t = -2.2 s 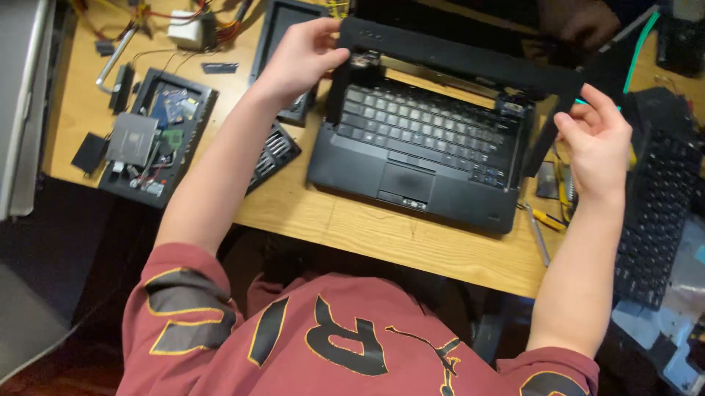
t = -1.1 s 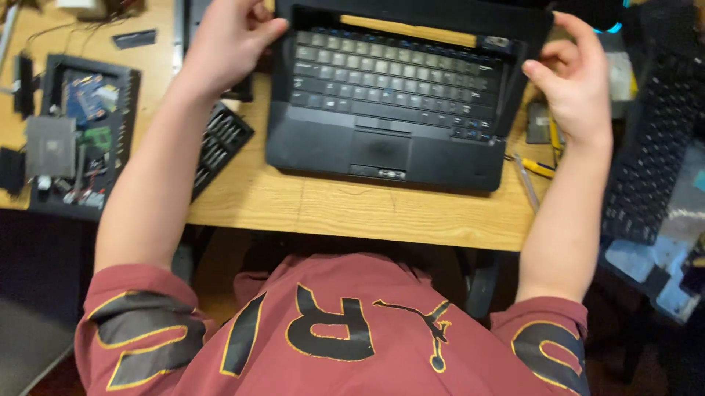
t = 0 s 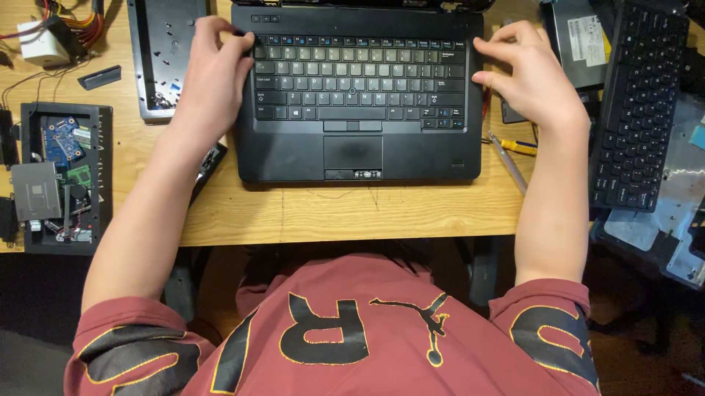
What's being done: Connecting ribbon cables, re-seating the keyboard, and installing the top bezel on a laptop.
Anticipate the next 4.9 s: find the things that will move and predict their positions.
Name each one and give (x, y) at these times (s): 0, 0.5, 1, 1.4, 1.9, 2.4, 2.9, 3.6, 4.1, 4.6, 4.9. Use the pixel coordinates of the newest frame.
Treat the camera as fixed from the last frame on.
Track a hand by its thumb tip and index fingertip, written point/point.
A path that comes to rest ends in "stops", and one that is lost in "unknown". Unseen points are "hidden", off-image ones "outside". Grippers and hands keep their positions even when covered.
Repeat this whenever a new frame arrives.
yellow-handled screwdriver: (513, 145) (513, 145) (513, 145) (513, 145) (513, 145) (508, 149) (520, 142) (526, 77) (505, 28) (512, 21) (522, 12)
left hand: (249, 62)/(247, 37) (254, 63)/(250, 34) (255, 91)/(247, 66) (263, 100)/(254, 61) (263, 92)/(258, 40) (449, 122)/(470, 69) (461, 109)/(465, 85) (471, 116)/(478, 68) (465, 177)/(468, 112) (483, 186)/(487, 131) (472, 165)/(486, 143)
right hand: (477, 79)/(479, 42) (478, 83)/(477, 60) (493, 98)/(480, 86) (491, 101)/(479, 90) (509, 99)/(504, 87) (517, 150)/(512, 129) (527, 152)/(524, 134) (509, 86)/(519, 74) (496, 37)/(499, 32) (500, 28)/(500, 20) (511, 8)/(509, 16)

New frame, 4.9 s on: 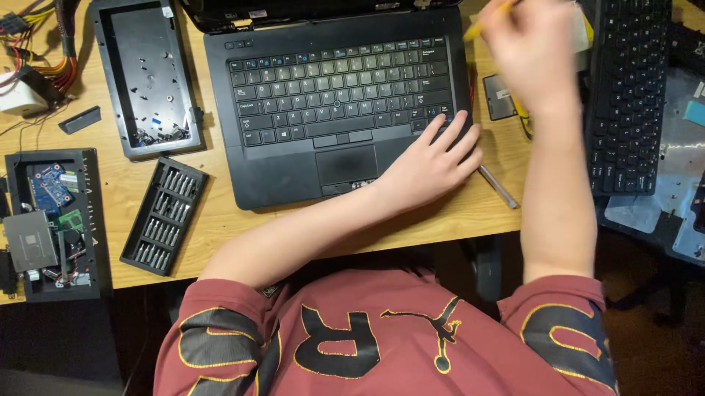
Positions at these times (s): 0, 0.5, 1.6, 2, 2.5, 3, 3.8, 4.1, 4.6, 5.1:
yellow-handled screwdriver: (498, 13) (494, 31) (490, 78) (452, 9) (341, 87) (374, 64) (271, 91) (255, 89) (226, 59) (233, 27)
left hand: (462, 171)/(473, 148) (459, 170)/(474, 143) (420, 189)/(440, 153) (368, 198)/(360, 142) (369, 191)/(358, 137) (349, 189)/(330, 146) (346, 192)/(325, 152) (346, 195)/(325, 154) (345, 199)/(325, 159) (344, 202)/(326, 160)
right hand: (486, 11)/(484, 19) (485, 42)/(483, 38) (473, 87)/(474, 80) (444, 19)/(445, 12) (349, 81)/(339, 71) (359, 75)/(352, 60) (260, 105)/(251, 97) (246, 108)/(234, 100) (216, 66)/(209, 55) (227, 51)/(221, 39)

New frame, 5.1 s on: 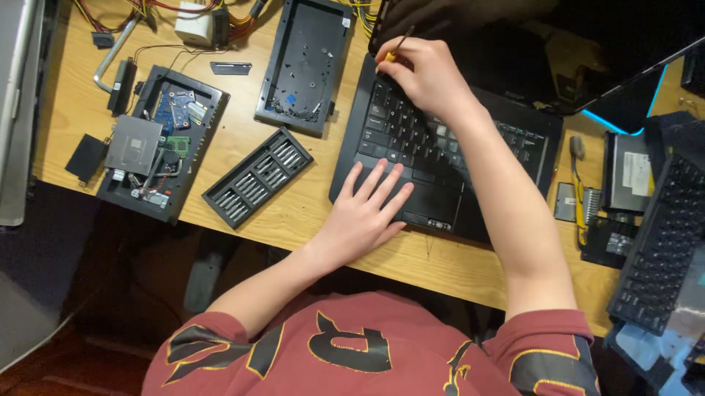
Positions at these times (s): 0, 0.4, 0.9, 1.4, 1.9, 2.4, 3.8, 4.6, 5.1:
yellow-handled screwdriver: (392, 54) (365, 72) (365, 95) (372, 75) (402, 62) (460, 61) (577, 117) (590, 174) (600, 203)
left hand: (401, 230)/(407, 187) (401, 228)/(406, 186) (398, 224)/(394, 173) (392, 207)/(384, 162) (368, 155)/(357, 118) (368, 154)/(362, 117) (448, 156)/(462, 125) (443, 157)/(458, 127) (442, 159)/(457, 128)
right hand: (379, 68)/(380, 58) (363, 79)/(362, 72) (360, 104)/(361, 96) (366, 86)/(368, 80) (399, 68)/(395, 64) (448, 71)/(448, 69) (542, 111)/(541, 109) (557, 166)/(558, 162) (572, 190)/(571, 191)

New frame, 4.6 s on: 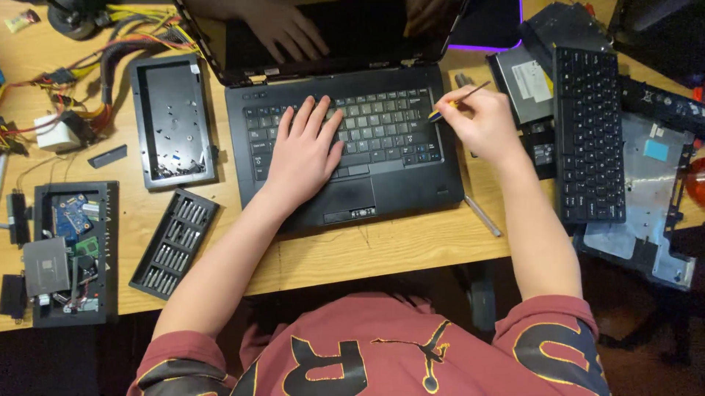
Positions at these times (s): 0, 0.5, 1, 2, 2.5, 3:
yellow-handled screwdriver: (454, 103) (476, 126) (457, 129) (501, 146) (491, 183) (491, 183)
black laptop: (347, 134) (347, 134) (347, 134) (347, 134) (340, 139) (333, 144)
left hand: (340, 144)/(337, 111) (340, 146)/(337, 113) (341, 145)/(339, 116) (374, 197)/(383, 159) unknown
right hand: (445, 103)/(447, 99) (469, 118)/(470, 119) (449, 128)/(449, 125) (484, 151)/(490, 141) (418, 210)/(423, 193) (375, 218)/(373, 199)

